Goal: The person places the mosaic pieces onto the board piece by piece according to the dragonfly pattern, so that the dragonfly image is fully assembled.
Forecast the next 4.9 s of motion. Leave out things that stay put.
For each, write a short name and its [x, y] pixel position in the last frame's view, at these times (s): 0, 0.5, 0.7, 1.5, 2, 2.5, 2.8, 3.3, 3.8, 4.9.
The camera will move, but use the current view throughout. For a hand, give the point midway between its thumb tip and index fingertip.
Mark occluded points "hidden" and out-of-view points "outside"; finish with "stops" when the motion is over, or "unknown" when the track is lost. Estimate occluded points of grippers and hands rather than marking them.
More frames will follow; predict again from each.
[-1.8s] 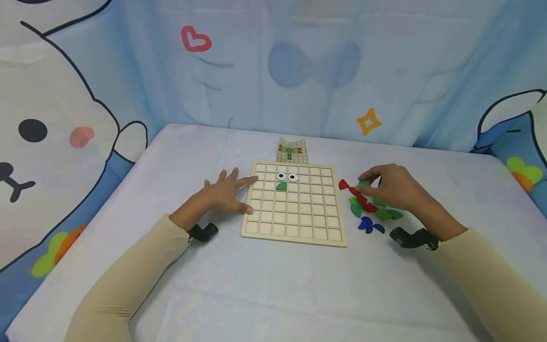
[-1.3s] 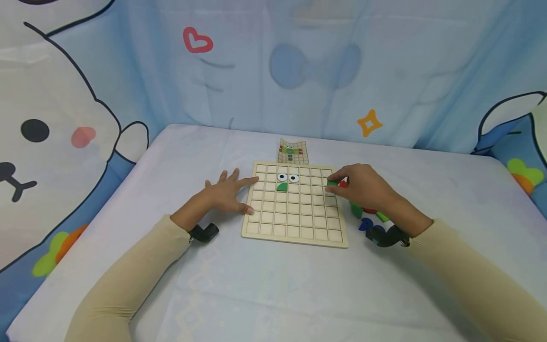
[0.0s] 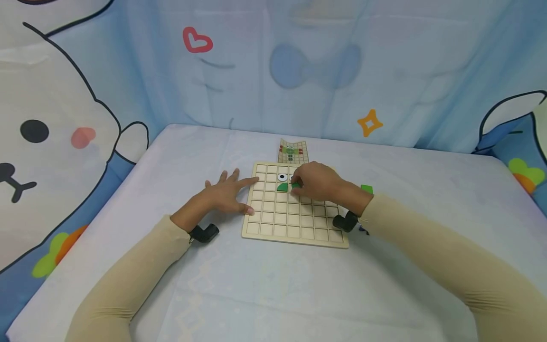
right hand: [306, 190] [305, 189] [305, 189] [307, 189] [311, 187] [351, 191] [372, 203] [373, 213] [374, 215] [366, 208]

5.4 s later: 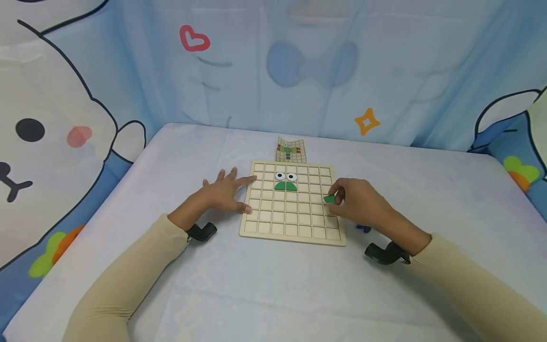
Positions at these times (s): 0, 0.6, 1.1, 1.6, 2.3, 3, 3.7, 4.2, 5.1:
dark green quarter-circle piece: [329, 199] [292, 197] [279, 193] stops
right hand: [344, 202] [307, 200] [294, 196] [293, 197] [295, 198] [316, 206] [397, 207] [405, 213] [403, 214]

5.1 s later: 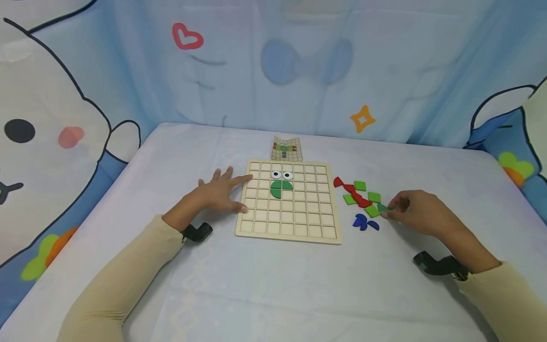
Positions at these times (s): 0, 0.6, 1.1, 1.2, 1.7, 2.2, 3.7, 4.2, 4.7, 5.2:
dark green quarter-circle piece: [383, 208] [377, 209] [374, 207] [373, 208] [374, 208] [374, 209] [379, 213] [381, 208] [372, 208] [325, 201]
right hand: [399, 212] [395, 216] [388, 212] [387, 210] [384, 211] [384, 212] [387, 214] [387, 211] [377, 212] [334, 205]

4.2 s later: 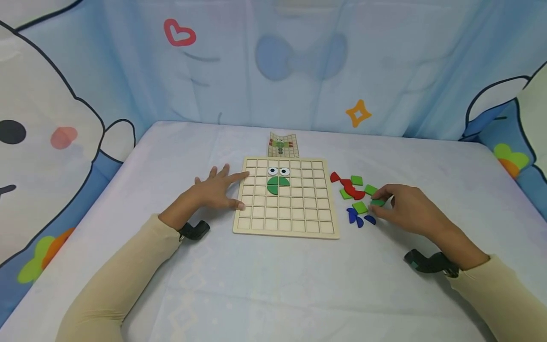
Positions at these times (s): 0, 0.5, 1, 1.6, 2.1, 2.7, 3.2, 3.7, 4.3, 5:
dark green quarter-circle piece: [378, 202] [369, 202] [322, 196] [288, 188] stops
right hand: [384, 205] [374, 207] [331, 200] [299, 192] [296, 191] [295, 191] [295, 190] [295, 191] [291, 192] [333, 194]

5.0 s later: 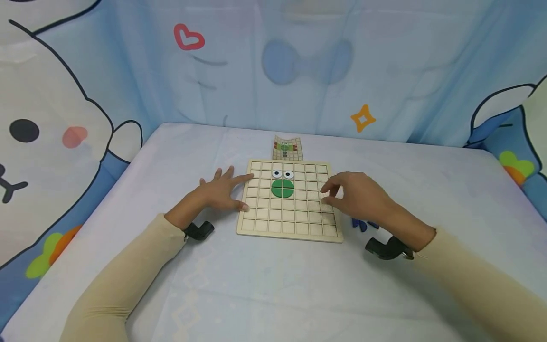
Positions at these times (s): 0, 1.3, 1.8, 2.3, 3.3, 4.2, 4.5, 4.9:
light green square piece: hidden [362, 185] [362, 184] [359, 179] [302, 183] stops
right hand: [337, 197] [377, 187] [377, 187] [373, 183] [318, 184] stops

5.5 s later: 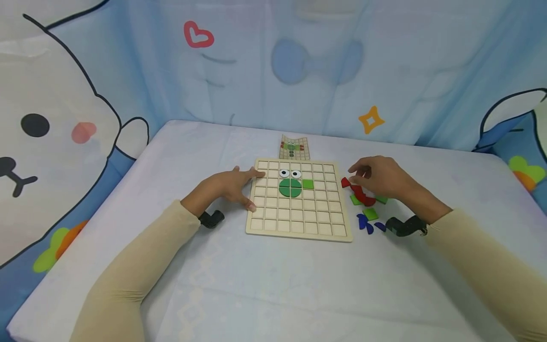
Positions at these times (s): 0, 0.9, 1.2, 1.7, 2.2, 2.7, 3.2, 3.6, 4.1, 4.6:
right hand: [363, 177] [371, 190] [369, 195] [364, 196] [360, 191] [360, 191] [366, 195] [365, 196] [366, 196] [359, 187]

